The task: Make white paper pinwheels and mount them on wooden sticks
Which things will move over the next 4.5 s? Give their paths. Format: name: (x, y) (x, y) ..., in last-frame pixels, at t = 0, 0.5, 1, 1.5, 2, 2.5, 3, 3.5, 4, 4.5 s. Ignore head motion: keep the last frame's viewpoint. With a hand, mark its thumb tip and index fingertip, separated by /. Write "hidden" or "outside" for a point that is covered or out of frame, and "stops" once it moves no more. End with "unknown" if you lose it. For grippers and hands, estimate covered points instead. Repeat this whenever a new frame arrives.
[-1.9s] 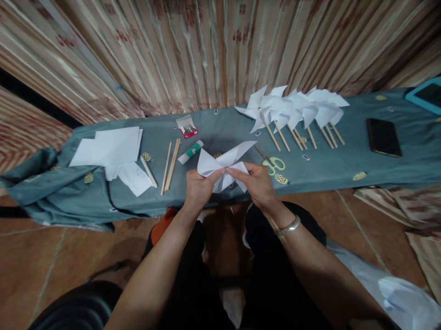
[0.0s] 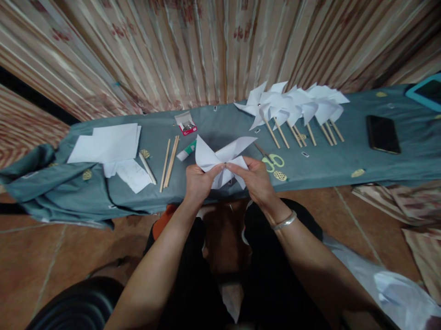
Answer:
white paper pinwheel: (225, 164) (225, 165) (223, 166) (224, 169) (224, 160) (226, 160) (225, 159) (223, 173) (250, 172) (258, 182)
wooden stick: (172, 161) (172, 161) (172, 161) (172, 161) (172, 161) (170, 158) (169, 153) (211, 156) (224, 170) (227, 173)
left hand: (225, 166)/(220, 166) (229, 167)/(221, 165) (228, 169)/(222, 164) (227, 173)/(222, 168) (184, 152)/(198, 156) (170, 165)/(173, 157) (164, 163)/(168, 154) (206, 172)/(210, 169) (216, 179)/(219, 176) (222, 177)/(223, 177)
right hand: (226, 164)/(227, 165) (225, 166)/(228, 167) (225, 169)/(228, 170) (225, 172)/(229, 174) (228, 163)/(230, 166) (228, 161)/(230, 165) (229, 162)/(232, 166) (234, 172)/(230, 172) (257, 172)/(248, 165) (256, 170)/(253, 165)

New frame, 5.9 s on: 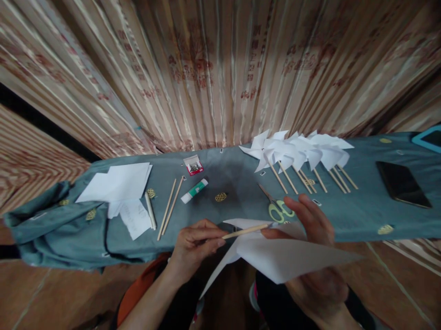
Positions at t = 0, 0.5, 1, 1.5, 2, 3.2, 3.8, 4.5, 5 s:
white paper pinwheel: (269, 253) (254, 223) (245, 217) (246, 214) (243, 212) (229, 219) stops
wooden stick: (238, 234) (227, 228) (219, 232) hidden hidden (206, 280) (210, 280) (214, 282) (213, 283)
left hand: (227, 241)/(229, 236) (217, 233)/(226, 230) (215, 233)/(223, 228) (218, 230)/(221, 245) (224, 244)/(226, 244) (221, 256)/(221, 248) (224, 255)/(225, 256) (227, 254)/(227, 260) (225, 254)/(228, 259)
right hand: (273, 238)/(266, 234) (255, 223)/(252, 222) (249, 218)/(249, 219) (248, 218)/(250, 217) (243, 215)/(245, 212) (230, 218)/(231, 205) (230, 217)/(234, 206) (230, 218)/(236, 210) (229, 221)/(236, 211)

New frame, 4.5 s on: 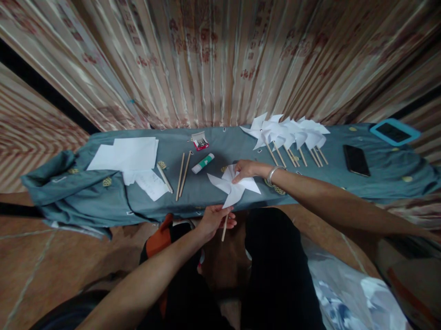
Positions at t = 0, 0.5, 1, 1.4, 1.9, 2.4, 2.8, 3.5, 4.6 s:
white paper pinwheel: (234, 183) (234, 185) (234, 185) (234, 184) (234, 185) (235, 185) (233, 184) (239, 165) (238, 136)
wooden stick: (226, 223) (226, 223) (225, 222) (223, 220) (232, 222) (238, 222) (234, 222) (237, 206) (236, 175)
left hand: (233, 208)/(234, 211) (231, 208)/(234, 210) (232, 207)/(233, 210) (232, 207)/(232, 209) (236, 207)/(238, 210) (239, 208)/(244, 218) (240, 213)/(240, 215) (246, 199)/(243, 201) (242, 172)/(240, 172)
right hand: (233, 184)/(236, 179) (233, 186)/(237, 180) (232, 186)/(236, 180) (233, 186)/(237, 181) (233, 186)/(237, 181) (233, 186)/(238, 181) (232, 185)/(237, 180) (250, 146)/(245, 160) (261, 142)/(261, 150)

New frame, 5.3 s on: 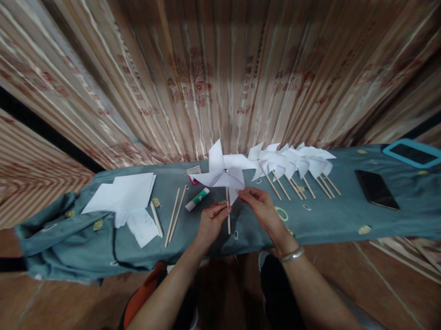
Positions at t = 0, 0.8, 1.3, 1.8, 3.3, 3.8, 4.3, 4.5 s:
white paper pinwheel: (225, 170) (226, 170) (235, 176) (227, 172) (228, 173) (233, 176) (224, 172) (224, 171)
wooden stick: (228, 208) (228, 210) (232, 218) (228, 210) (229, 216) (231, 218) (226, 211) (227, 210)
left hand: (232, 208)/(234, 206) (233, 208)/(233, 206) (238, 215)/(237, 213) (232, 211)/(232, 208) (235, 213)/(234, 210) (238, 216)/(236, 213) (232, 211)/(230, 208) (231, 210)/(230, 207)
right hand: (238, 191)/(243, 200) (240, 196)/(241, 200) (253, 180)/(251, 183) (246, 187)/(248, 191) (257, 179)/(256, 183) (257, 178)/(258, 181) (246, 186)/(248, 191) (242, 190)/(246, 195)

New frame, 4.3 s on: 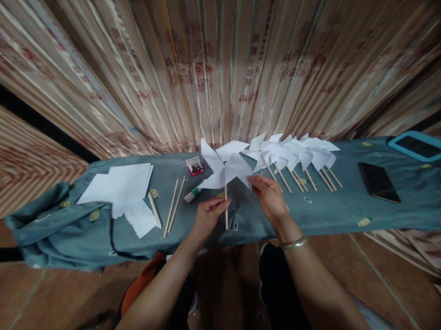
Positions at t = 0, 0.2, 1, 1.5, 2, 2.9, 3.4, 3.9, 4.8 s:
white paper pinwheel: (225, 162) (224, 162) (226, 162) (238, 169) (235, 167) (232, 165) (236, 169) (231, 166) (229, 162)
wooden stick: (226, 203) (226, 202) (228, 207) (234, 213) (233, 208) (232, 210) (233, 213) (229, 204) (230, 205)
left hand: (232, 203)/(230, 199) (231, 202)/(229, 199) (233, 203)/(232, 200) (242, 211)/(240, 209) (240, 207)/(238, 205) (238, 204)/(237, 205) (240, 210)/(239, 208) (235, 204)/(234, 202) (235, 199)/(235, 201)
right hand: (248, 177)/(249, 182) (243, 181)/(247, 187) (230, 190)/(232, 199) (266, 169)/(264, 172) (257, 174)/(256, 180) (235, 187)/(238, 198) (268, 170)/(266, 171) (255, 175)/(255, 179) (229, 185)/(232, 194)

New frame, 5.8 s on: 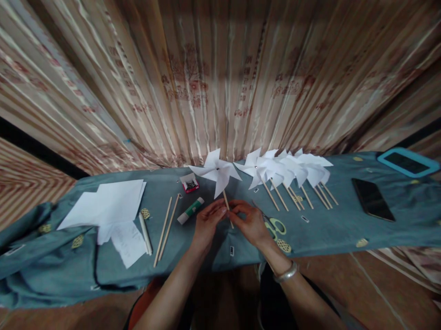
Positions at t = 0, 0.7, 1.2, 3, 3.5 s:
white paper pinwheel: (218, 169) (254, 162) (253, 169) stops
wooden stick: (227, 204) (262, 189) (263, 199) stops
left hand: (227, 207)/(225, 201) (227, 210)/(226, 207) (221, 214)/(223, 214) unknown
right hand: (228, 212)/(228, 217) (263, 197)/(264, 201) (262, 196)/(264, 196) (129, 223)/(133, 223) (131, 221)/(135, 225)

